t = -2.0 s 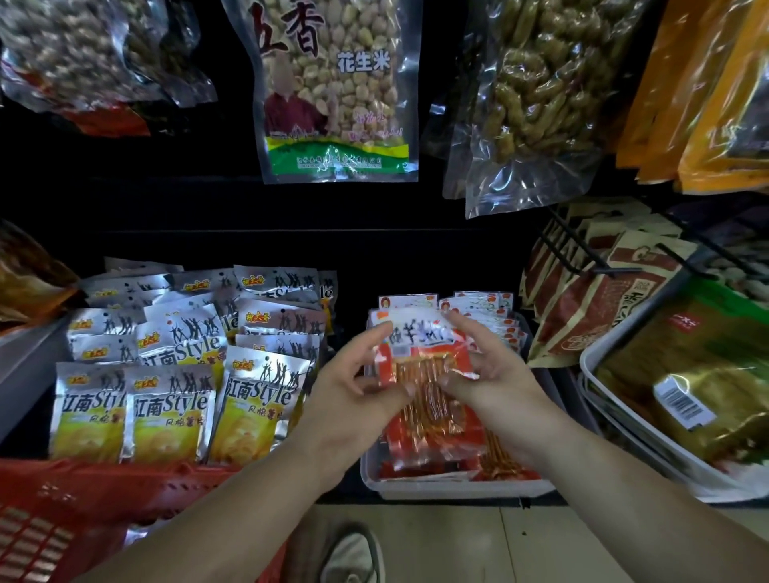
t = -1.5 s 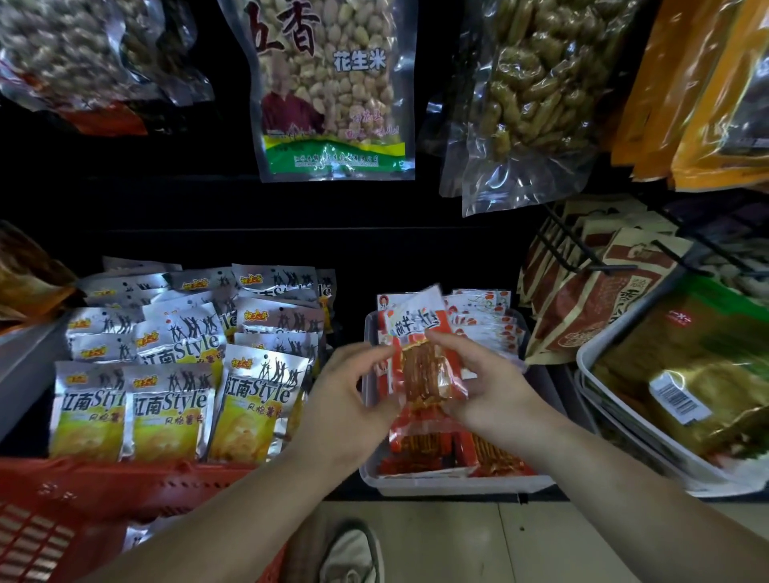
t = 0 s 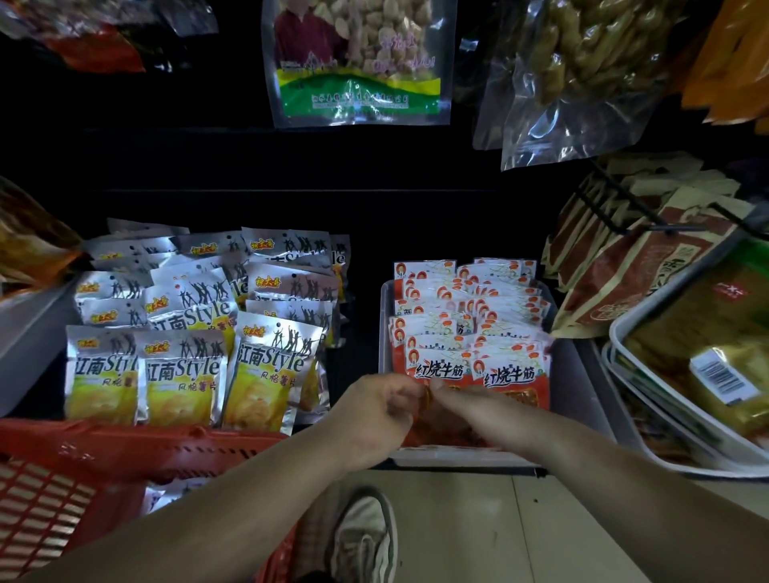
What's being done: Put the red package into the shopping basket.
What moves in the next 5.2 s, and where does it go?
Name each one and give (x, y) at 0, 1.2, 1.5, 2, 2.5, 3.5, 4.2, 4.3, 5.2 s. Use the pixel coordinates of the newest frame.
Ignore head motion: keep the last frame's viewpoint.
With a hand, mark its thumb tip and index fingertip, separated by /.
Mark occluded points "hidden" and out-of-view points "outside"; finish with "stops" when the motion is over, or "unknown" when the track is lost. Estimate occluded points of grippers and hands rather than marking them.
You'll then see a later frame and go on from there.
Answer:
red snack package: (437, 367) (433, 367) (432, 374) (426, 343) (425, 350) (423, 332) (433, 345) (438, 339) (439, 430)
left hand: (405, 412)/(426, 398) (401, 378)/(405, 361) (407, 362)/(412, 328) (416, 357)/(401, 298) (428, 371)/(436, 356) (416, 375)/(404, 315) (412, 368)/(408, 314) (406, 365)/(407, 314) (396, 401)/(419, 377)
right hand: (428, 375)/(422, 409) (435, 337)/(461, 321) (446, 356)/(454, 341) (445, 374)/(437, 296) (422, 334)/(415, 293) (451, 381)/(437, 305) (447, 335)/(448, 302) (455, 329)/(460, 329) (451, 354)/(443, 403)

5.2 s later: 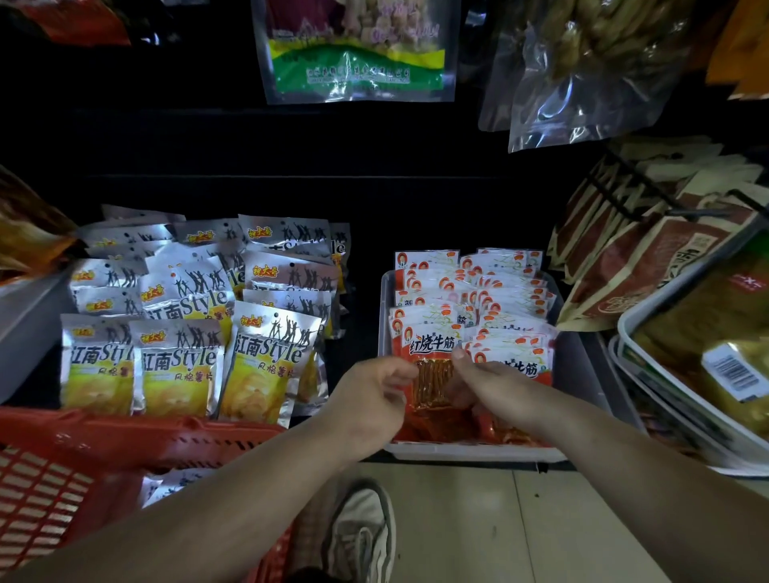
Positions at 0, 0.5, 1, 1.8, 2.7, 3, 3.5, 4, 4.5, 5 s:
red snack package: (429, 364) (429, 364) (429, 364) (429, 364) (424, 363) (423, 374) (557, 335) (553, 292) (670, 323) (652, 315)
left hand: (396, 394)/(419, 369) (424, 433)/(431, 404) (418, 418)/(432, 420) (415, 404)/(421, 402) (386, 372)/(396, 363) (412, 337)/(414, 312) (552, 285)/(570, 163) (512, 343)/(518, 211) (612, 334)/(645, 309) (598, 331)/(579, 192)
right hand: (452, 346)/(444, 396) (457, 355)/(441, 427) (474, 350)/(462, 418) (447, 373)/(459, 406) (430, 322)/(437, 314) (433, 316)/(438, 313) (570, 276)/(593, 190) (561, 386)/(598, 241) (691, 305)/(687, 229) (653, 348)/(659, 262)

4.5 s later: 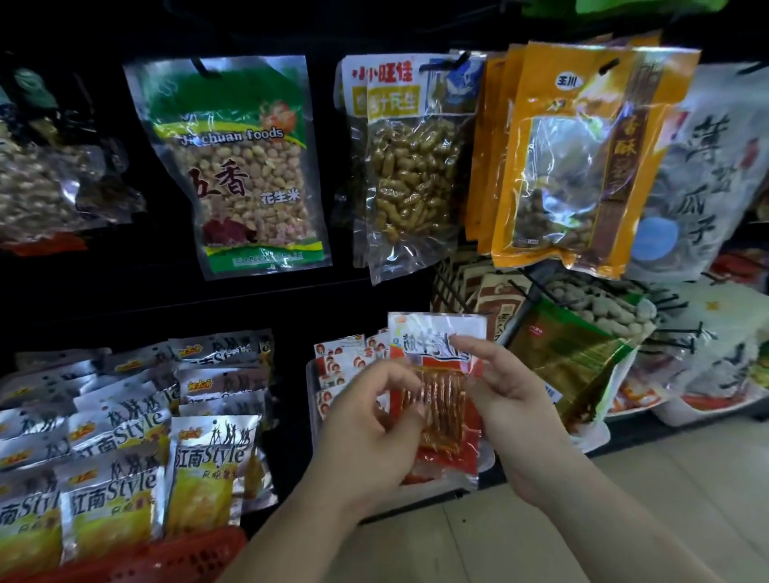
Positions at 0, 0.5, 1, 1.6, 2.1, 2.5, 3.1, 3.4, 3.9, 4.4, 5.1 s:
red snack package: (437, 397) (429, 395) (427, 373) (370, 403) (346, 430) (354, 486) stops
red snack package: hidden hidden hidden hidden hidden (347, 422) (347, 422) (347, 422) (354, 428) (337, 392) (340, 421)
left hand: (426, 402)/(430, 391) (417, 403)/(395, 335) (412, 409)/(412, 367) (334, 413)/(338, 406) (318, 418)/(323, 406) (318, 461)/(336, 435) (325, 452)/(332, 440) (322, 444)/(326, 433) (313, 437)/(323, 424) (316, 421)/(314, 411) (336, 409)/(323, 367)
right hand: (467, 374)/(449, 342) (451, 403)/(445, 357) (451, 422)/(436, 351) (371, 356)/(383, 293) (351, 417)/(351, 411) (335, 482)/(337, 479) (354, 413)/(350, 463) (349, 426)/(356, 456) (352, 407)/(351, 391) (351, 371)/(351, 371) (351, 404)/(335, 368)

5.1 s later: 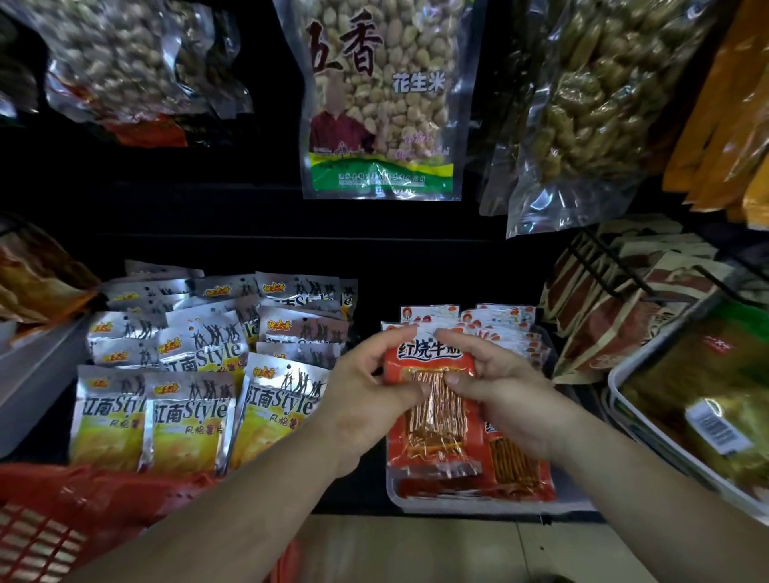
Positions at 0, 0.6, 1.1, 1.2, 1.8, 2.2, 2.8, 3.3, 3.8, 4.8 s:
red snack package: (433, 403) (437, 364) (422, 358) (409, 342) (434, 404) (437, 372) (455, 378) (443, 425) (444, 483) (444, 483)
left hand: (431, 387)/(422, 331) (423, 407)/(416, 340) (416, 384)/(427, 386) (421, 389)/(435, 392) (416, 376)/(414, 324) (419, 399)/(421, 350) (434, 402)/(440, 385) (419, 405)/(433, 395) (406, 421)/(407, 391) (411, 407)/(414, 384)
right hand: (447, 384)/(434, 336) (456, 409)/(454, 324) (426, 358)/(428, 310) (432, 351)/(433, 310) (438, 380)/(432, 339) (453, 409)/(442, 337) (467, 362)/(488, 298) (456, 400)/(447, 401) (433, 419)/(424, 412) (425, 395)/(443, 379)

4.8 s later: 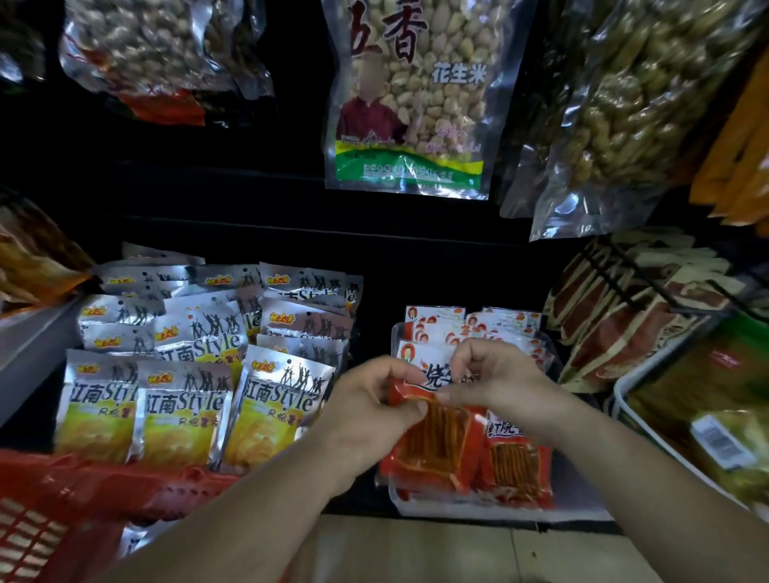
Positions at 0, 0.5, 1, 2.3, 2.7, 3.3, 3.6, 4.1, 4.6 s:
red snack package: (435, 423) (413, 421) (436, 379) (452, 373) (458, 397) (447, 410) (463, 405) (441, 473) (441, 473)
red snack package: hidden hidden hidden (459, 444) (459, 444) (459, 444) (459, 444) (459, 444) (433, 401)
left hand: (423, 410)/(427, 386) (411, 393)/(402, 333) (434, 421)/(428, 349) (437, 418)/(438, 349) (427, 403)/(454, 394) (423, 416)/(434, 386) (423, 418)/(431, 388) (407, 424)/(419, 395) (396, 399)/(405, 372)
right hand: (437, 398)/(457, 382) (444, 400)/(429, 361) (460, 434)/(449, 352) (467, 422)/(461, 335) (471, 353)/(472, 310) (475, 389)/(471, 391) (483, 390)/(483, 391) (447, 399)/(439, 416) (438, 383)/(434, 365)

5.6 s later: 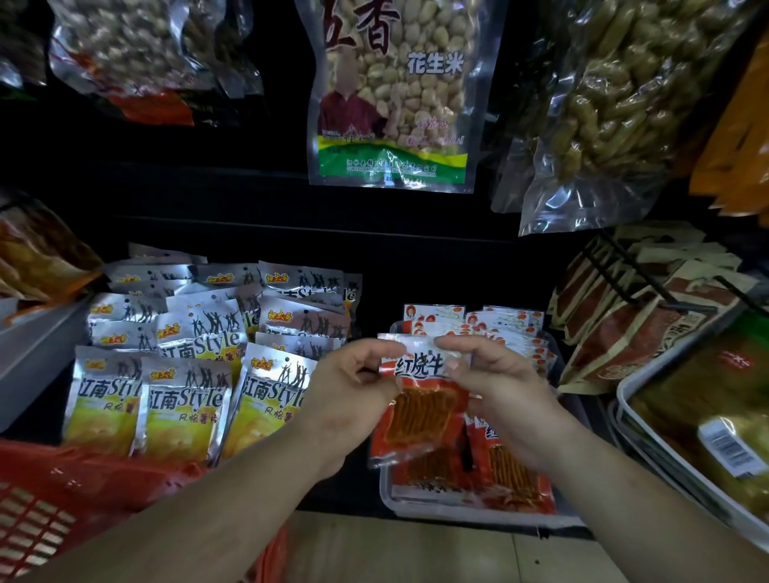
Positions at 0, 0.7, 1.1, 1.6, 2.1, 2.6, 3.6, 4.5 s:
red snack package: (421, 402) (428, 364) (434, 354) (432, 396) (431, 378) (436, 364) (429, 470) (421, 456)
left hand: (400, 378)/(407, 348) (425, 409)/(415, 332) (427, 399)/(439, 383) (431, 400)/(420, 331) (424, 405)/(414, 332) (445, 425)/(446, 413) (385, 415)/(405, 387) (382, 389)/(390, 366)
right hand: (443, 364)/(434, 342) (453, 390)/(449, 343) (432, 353)/(428, 313) (447, 366)/(439, 320) (450, 424)/(439, 341) (438, 356)/(443, 319) (428, 446)/(422, 450) (451, 363)/(439, 360)

